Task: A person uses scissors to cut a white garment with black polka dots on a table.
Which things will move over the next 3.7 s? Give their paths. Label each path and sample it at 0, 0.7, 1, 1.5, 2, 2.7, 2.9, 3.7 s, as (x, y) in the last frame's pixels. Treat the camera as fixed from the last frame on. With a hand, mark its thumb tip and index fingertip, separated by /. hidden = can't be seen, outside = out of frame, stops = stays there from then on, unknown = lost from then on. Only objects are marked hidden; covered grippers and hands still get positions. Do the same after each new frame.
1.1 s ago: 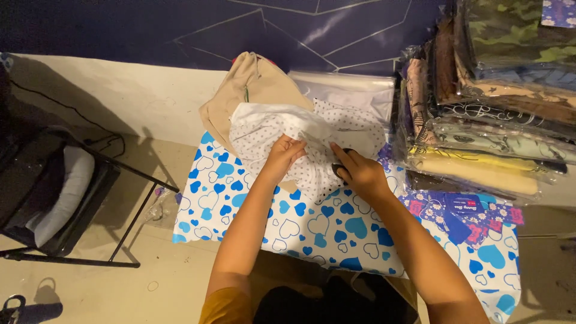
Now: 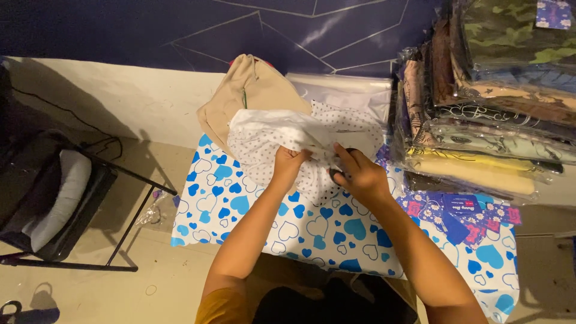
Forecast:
black-handled scissors: (331, 165) (332, 161) (331, 164) (331, 161) (341, 157) (351, 175) stops
left hand: (307, 153)/(302, 142) (305, 144)/(309, 140) (306, 147)/(310, 144) (311, 148)/(315, 142) (309, 148)/(314, 143) (320, 153)/(322, 153) (321, 151)/(321, 154) (357, 225)/(350, 222)
right hand: (334, 169)/(338, 147) (341, 165)/(335, 146) (340, 168)/(333, 149) (343, 168)/(333, 147) (346, 168)/(346, 146) (367, 302)/(364, 292) (390, 288)/(381, 263) (398, 221)/(399, 206)

